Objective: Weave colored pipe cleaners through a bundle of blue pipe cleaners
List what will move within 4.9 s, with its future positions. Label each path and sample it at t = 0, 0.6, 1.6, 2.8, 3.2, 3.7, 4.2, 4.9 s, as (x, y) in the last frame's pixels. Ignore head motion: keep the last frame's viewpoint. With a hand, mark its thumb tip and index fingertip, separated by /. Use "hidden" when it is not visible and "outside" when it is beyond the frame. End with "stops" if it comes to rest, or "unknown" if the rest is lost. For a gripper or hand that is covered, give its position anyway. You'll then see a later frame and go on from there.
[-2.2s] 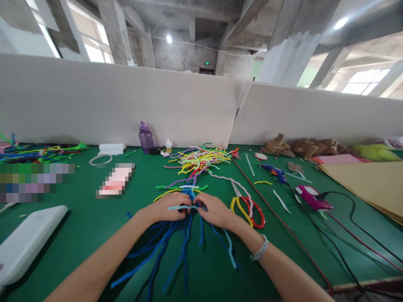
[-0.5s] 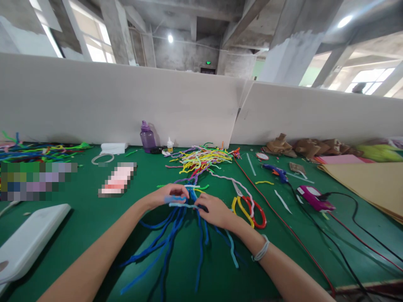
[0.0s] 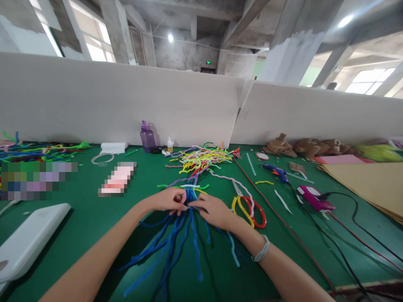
light blue pipe cleaner: (191, 208) (190, 209) (191, 210) (194, 215) (194, 215) (195, 216) (197, 217) (194, 214)
left hand: (189, 210)/(182, 205) (185, 205)/(186, 205) (178, 215)/(186, 215) (172, 228)/(182, 233) (177, 230)/(181, 231) (179, 221)/(182, 219) (174, 219)/(171, 214) (181, 206)/(181, 204)
right hand: (200, 209)/(188, 205) (194, 209)/(192, 209) (194, 209)/(188, 206) (197, 213)/(194, 214) (197, 213)/(195, 213) (198, 214)/(193, 215) (200, 214)/(194, 219) (200, 213)/(192, 215)

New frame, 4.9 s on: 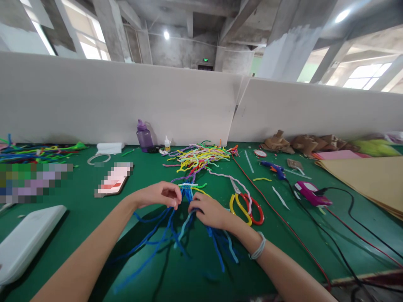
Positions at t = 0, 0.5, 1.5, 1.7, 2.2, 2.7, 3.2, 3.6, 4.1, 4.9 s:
bundle of blue pipe cleaners with woven cross strands: (183, 216) (185, 220) (187, 223) (185, 222) (182, 219) (186, 218) (175, 219) (175, 220) (175, 218) (178, 218)
light blue pipe cleaner: (191, 213) (191, 214) (187, 211) (187, 212) (180, 210) (180, 211) (173, 214) (173, 211) (175, 209) (176, 208)
left hand: (178, 205)/(178, 203) (171, 229)/(180, 225) (182, 223)/(179, 215) (178, 220)/(177, 211) (173, 210)/(173, 207) (171, 209)/(171, 209) (168, 213)/(165, 215) (168, 204)/(164, 208) (168, 202)/(166, 204) (167, 211)/(167, 211)
right hand: (197, 211)/(189, 214) (194, 212)/(189, 212) (188, 213)/(189, 210) (189, 214)/(185, 204) (190, 214)/(180, 209) (190, 212)/(184, 210) (179, 213)/(181, 212) (180, 212)/(178, 212) (180, 211)/(173, 206) (180, 211)/(173, 204)

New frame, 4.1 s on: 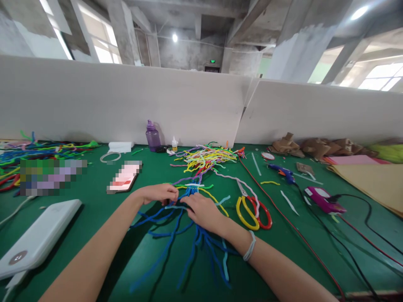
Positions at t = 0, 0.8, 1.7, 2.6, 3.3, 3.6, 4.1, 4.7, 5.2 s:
bundle of blue pipe cleaners with woven cross strands: (183, 216) (185, 216) (188, 215) (191, 215) stops
left hand: (177, 200)/(174, 202) (176, 209)/(175, 209) (172, 208)/(172, 207) (176, 205)/(176, 206) stops
right hand: (188, 210)/(181, 204) (188, 210)/(181, 203) (193, 201)/(185, 196) (202, 208)/(196, 201) (201, 208)/(199, 206) stops

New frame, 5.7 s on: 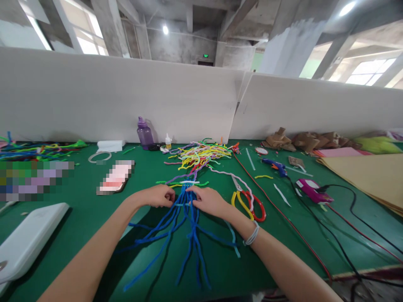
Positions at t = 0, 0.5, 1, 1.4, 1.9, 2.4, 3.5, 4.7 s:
left hand: (169, 205)/(171, 205) (169, 205)/(171, 205) (170, 205)/(171, 205) (171, 202)/(172, 203) (187, 192)/(192, 184) (187, 192)/(187, 186) (179, 196)/(178, 196) (176, 205)/(175, 206)
right hand: (194, 202)/(187, 191) (193, 202)/(189, 194) (192, 201)/(186, 191) (196, 191)/(191, 187) (196, 190)/(190, 177) (196, 191)/(189, 178) (207, 197)/(205, 200) (198, 207)/(198, 207)

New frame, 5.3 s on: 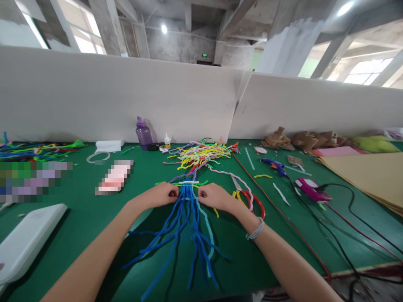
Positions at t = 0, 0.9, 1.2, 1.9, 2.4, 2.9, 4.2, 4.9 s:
right hand: (200, 198)/(200, 200) (197, 194)/(200, 195) (197, 192)/(199, 193) (197, 192)/(196, 186) (197, 192)/(191, 181) (196, 191)/(191, 183) (198, 194)/(192, 181) (197, 192)/(198, 192)

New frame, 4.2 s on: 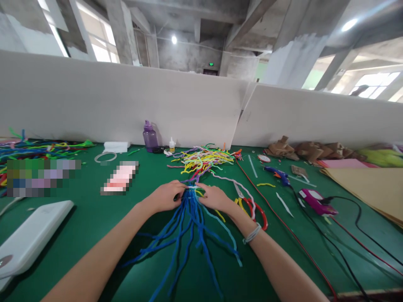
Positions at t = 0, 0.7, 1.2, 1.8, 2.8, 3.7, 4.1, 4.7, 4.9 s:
left hand: (178, 199)/(179, 201) (180, 195)/(181, 198) (180, 194)/(179, 197) (176, 196)/(175, 197) (180, 190)/(184, 193) stops
right hand: (201, 198)/(195, 185) (200, 196)/(200, 197) (200, 195)/(201, 197) (204, 192)/(205, 196) (203, 191)/(199, 191) (199, 190)/(198, 190) (195, 196)/(193, 196) stops

